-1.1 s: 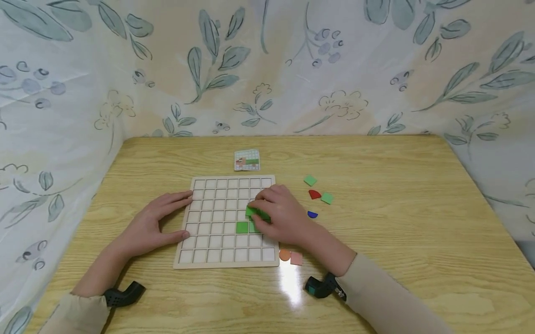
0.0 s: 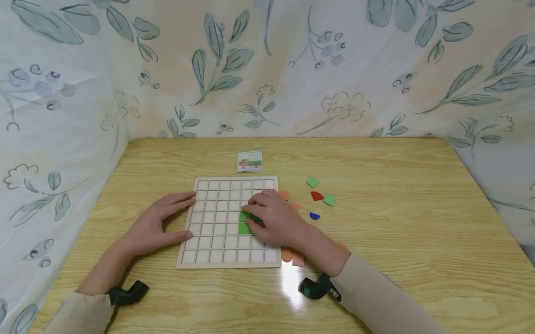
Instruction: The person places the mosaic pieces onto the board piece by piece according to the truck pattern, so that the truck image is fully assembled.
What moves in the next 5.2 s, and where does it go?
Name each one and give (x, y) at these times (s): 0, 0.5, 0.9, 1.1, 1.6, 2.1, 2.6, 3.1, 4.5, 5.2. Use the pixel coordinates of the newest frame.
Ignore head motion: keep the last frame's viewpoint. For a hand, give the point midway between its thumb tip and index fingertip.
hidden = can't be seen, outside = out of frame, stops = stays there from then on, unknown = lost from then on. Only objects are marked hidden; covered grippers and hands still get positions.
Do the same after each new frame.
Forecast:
right hand: (245, 218) (246, 217) (257, 215) (264, 213) (282, 210) (302, 208) (324, 203) (332, 202) stops

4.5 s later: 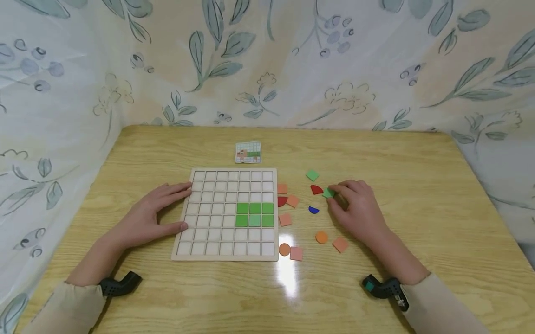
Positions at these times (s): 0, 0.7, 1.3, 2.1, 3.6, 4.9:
light green square tile: (329, 193) (329, 193) (323, 190) (278, 200) (231, 222) (231, 223)
right hand: (331, 196) (332, 196) (326, 192) (281, 201) (232, 224) (259, 197)

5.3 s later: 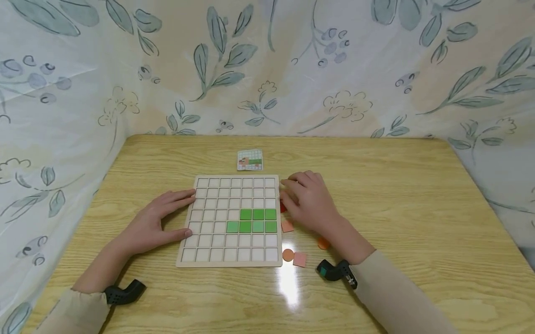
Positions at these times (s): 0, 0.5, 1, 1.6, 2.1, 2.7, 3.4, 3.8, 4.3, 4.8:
light green square tile: (312, 181) (312, 181) (314, 181) (312, 181) (302, 183) (278, 193) (247, 205) (235, 210) (232, 214) (232, 214)
right hand: (282, 189) (305, 178) (312, 180) (313, 182) (302, 184) (278, 194) (247, 207) (233, 212) stops

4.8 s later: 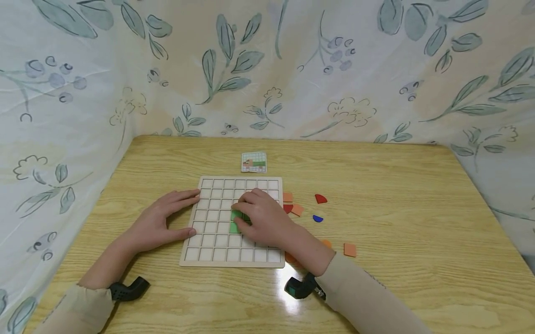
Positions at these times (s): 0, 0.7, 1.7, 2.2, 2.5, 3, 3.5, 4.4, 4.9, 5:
orange square tile: (298, 210) (298, 210) (298, 210) (297, 211) (297, 211) (297, 208) (282, 208) (238, 220) (224, 222) (224, 223)
right hand: (235, 215) (249, 214) (297, 215) (298, 214) (298, 214) (298, 211) (282, 211) (237, 223) (223, 224) (223, 224)

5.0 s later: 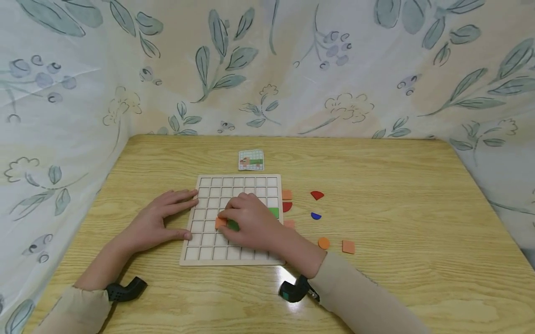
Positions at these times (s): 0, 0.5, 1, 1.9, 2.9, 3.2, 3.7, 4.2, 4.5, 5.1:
right hand: (219, 224) (220, 227) (222, 230) (241, 217) (280, 197) (286, 195) (286, 197) (286, 197) (288, 194) (277, 198)

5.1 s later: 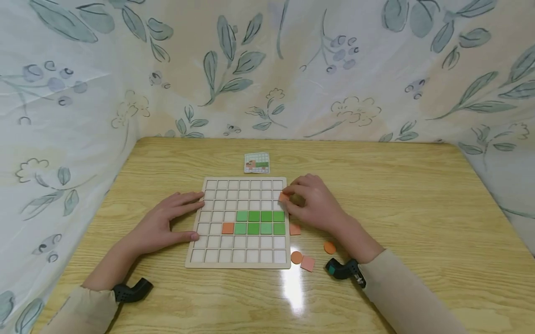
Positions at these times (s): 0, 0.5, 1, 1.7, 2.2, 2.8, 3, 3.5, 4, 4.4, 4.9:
orange square tile: (284, 198) (264, 205) (245, 211) (229, 212) (229, 215) stops
right hand: (283, 200) (263, 207) (244, 213) (228, 215) (227, 218) (228, 217) (230, 216) (246, 216) (269, 225) (284, 230) (294, 233)

